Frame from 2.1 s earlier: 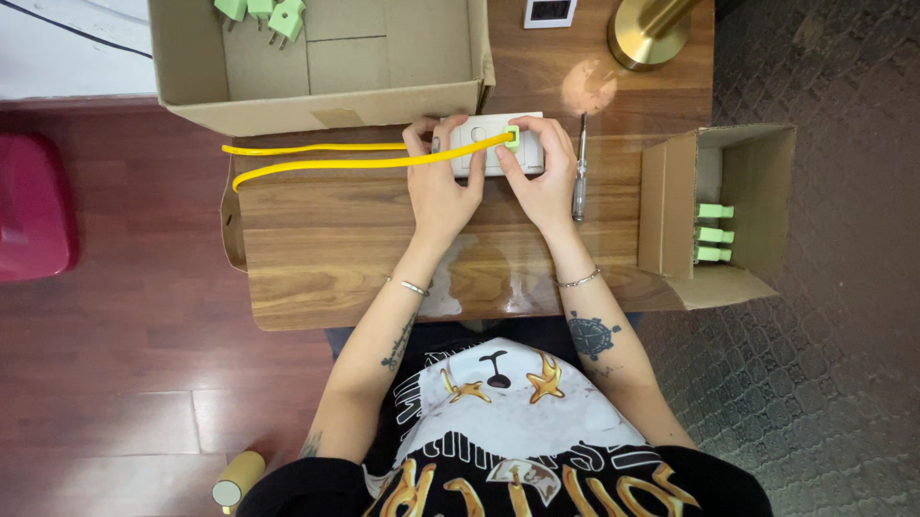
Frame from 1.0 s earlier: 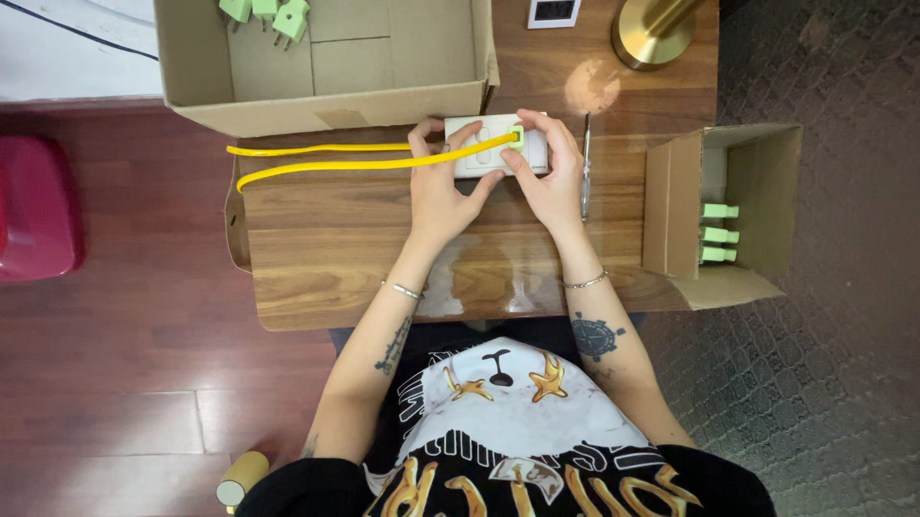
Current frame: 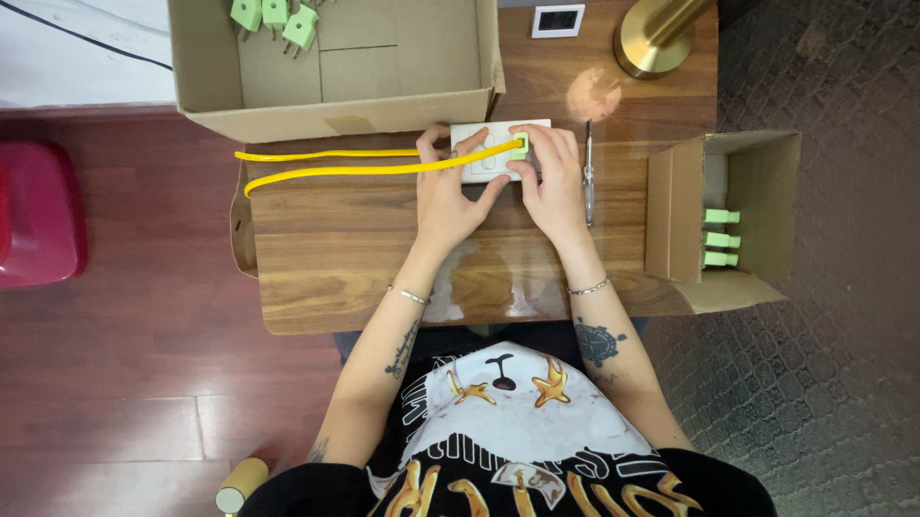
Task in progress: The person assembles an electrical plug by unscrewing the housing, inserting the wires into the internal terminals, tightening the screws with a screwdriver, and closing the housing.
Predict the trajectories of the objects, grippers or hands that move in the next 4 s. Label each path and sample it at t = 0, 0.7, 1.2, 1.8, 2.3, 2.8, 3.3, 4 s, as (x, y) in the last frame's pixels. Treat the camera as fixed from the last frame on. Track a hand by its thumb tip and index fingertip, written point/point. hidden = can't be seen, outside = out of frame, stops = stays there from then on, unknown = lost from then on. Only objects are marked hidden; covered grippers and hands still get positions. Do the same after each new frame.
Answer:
green two-pin plug: (520, 145) (521, 145) (524, 145) (528, 165) (508, 213) (507, 225) stops
yellow cable: (377, 169) (378, 170) (379, 172) (380, 188) (362, 210) stops
left hand: (508, 179)/(486, 131) (509, 178)/(487, 130) (508, 179)/(485, 132) (498, 189)/(470, 146) (492, 253)/(489, 245) (503, 237)/(503, 217) stops
right hand: (508, 157)/(513, 129) (508, 158)/(514, 133) (509, 155)/(513, 133) (520, 175)/(523, 146) (506, 226)/(511, 205) (515, 236)/(512, 221) (576, 195)/(600, 189) (600, 188)/(615, 187)

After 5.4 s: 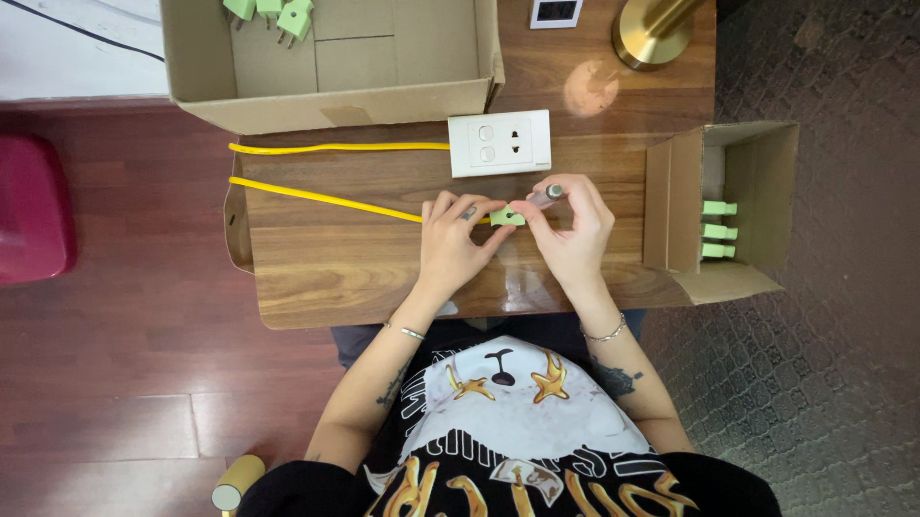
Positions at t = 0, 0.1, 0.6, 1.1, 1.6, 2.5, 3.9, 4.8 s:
clear-handled tester screwdriver: (539, 200) (538, 200) (538, 204) (544, 223) (542, 211) (549, 202) (549, 207) (545, 200)
right hand: (516, 195)/(540, 193) (512, 197)/(537, 197) (510, 200)/(537, 204) (521, 212)/(512, 205) (515, 217)/(526, 206) (520, 214)/(503, 206) (506, 228)/(523, 212) (513, 217)/(519, 203)

